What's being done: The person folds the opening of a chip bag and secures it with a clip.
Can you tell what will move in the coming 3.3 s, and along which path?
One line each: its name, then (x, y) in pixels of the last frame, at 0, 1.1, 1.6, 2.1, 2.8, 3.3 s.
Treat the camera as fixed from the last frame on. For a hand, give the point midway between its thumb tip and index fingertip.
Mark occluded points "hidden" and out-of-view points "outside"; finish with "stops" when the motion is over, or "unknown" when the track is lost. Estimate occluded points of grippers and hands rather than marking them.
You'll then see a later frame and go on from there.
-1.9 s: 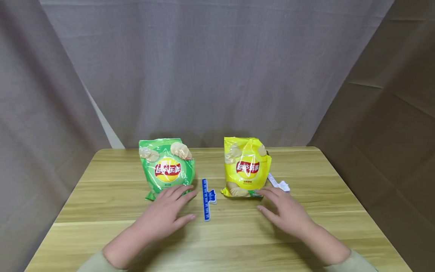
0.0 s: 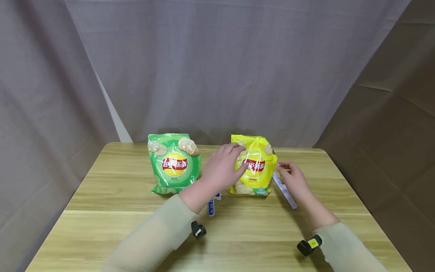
left hand: (253, 156) (267, 138) stops

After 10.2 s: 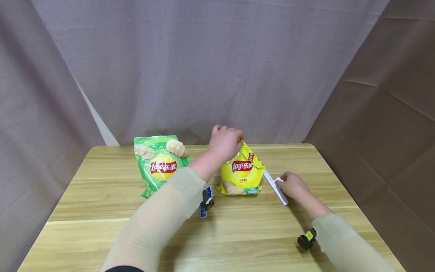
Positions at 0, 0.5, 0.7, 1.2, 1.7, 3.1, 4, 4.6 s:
lavender bag clip: (276, 187) (276, 187) (276, 187) (276, 187) (276, 188) (276, 185) (276, 178) (275, 171)
right hand: (286, 181) (286, 182) (286, 182) (286, 182) (286, 178) (286, 177) (289, 175) (288, 170)

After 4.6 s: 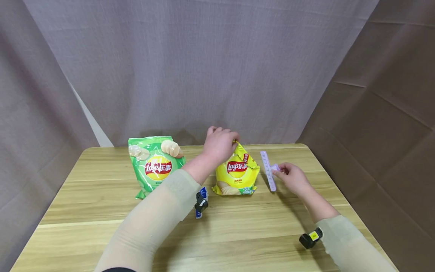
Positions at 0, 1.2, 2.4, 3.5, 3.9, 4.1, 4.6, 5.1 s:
lavender bag clip: (269, 171) (263, 168) (259, 165) (257, 164) (256, 164) (255, 163) (254, 162) (251, 162)
right hand: (282, 170) (277, 167) (272, 164) (269, 163) (268, 162) (268, 162) (267, 160) (265, 160)

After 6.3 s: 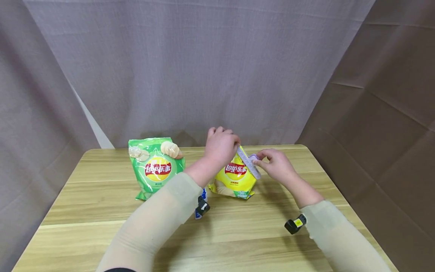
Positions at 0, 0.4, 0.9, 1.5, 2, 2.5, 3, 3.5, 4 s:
right hand: (261, 160) (260, 159) (260, 158) (260, 156) (260, 152) (258, 151) (256, 151) (256, 151) (263, 149)

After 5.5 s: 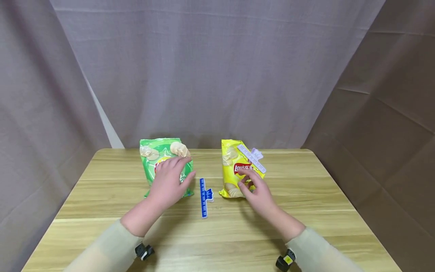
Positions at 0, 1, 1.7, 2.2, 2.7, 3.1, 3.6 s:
left hand: (201, 165) (182, 169) (176, 160) (178, 153) (176, 146) (177, 141) (179, 138)
right hand: (245, 177) (229, 183) (216, 183) (208, 179) (203, 174) (201, 171) (197, 169)

